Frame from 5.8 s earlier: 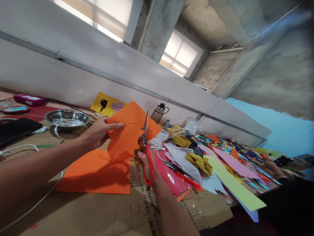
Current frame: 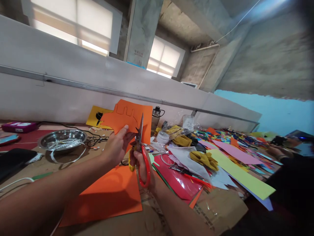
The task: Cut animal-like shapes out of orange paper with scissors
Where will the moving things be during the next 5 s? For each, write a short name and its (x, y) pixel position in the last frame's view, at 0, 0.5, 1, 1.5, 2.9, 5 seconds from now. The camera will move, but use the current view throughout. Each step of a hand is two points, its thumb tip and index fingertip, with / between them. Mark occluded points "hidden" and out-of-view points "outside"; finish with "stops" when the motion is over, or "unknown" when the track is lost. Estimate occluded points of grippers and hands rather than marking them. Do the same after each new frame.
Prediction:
right hand: (134, 150)/(132, 148) (135, 150)/(132, 150) (134, 150)/(132, 147) (134, 150)/(132, 150) (133, 147)/(135, 156) unknown

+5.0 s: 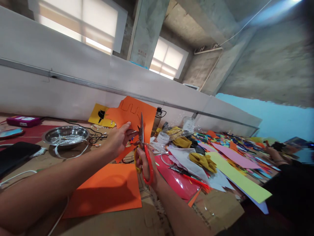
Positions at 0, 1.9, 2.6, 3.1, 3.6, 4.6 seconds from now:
orange paper with drawn animal outline: (133, 119) (133, 120) (130, 122) (136, 127) stops
left hand: (133, 123)/(128, 122) (118, 111)/(119, 110) (121, 115)/(120, 114) (121, 111)/(127, 117) (132, 129)/(129, 126) (132, 127)/(129, 130)

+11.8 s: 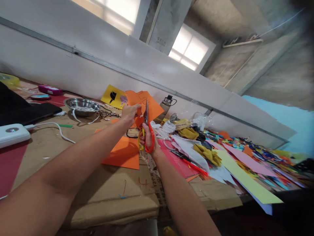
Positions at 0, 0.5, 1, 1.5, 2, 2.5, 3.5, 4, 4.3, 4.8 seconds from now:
orange paper with drawn animal outline: (144, 105) (144, 106) (144, 106) (147, 109) (144, 110) (144, 111) (144, 111) (144, 111) (145, 111) (146, 110)
left hand: (142, 105)/(137, 101) (141, 105)/(136, 104) (136, 101)/(131, 100) (137, 107)/(133, 105) (135, 104)/(130, 103) (139, 108)/(135, 107) (141, 112)/(141, 108) stops

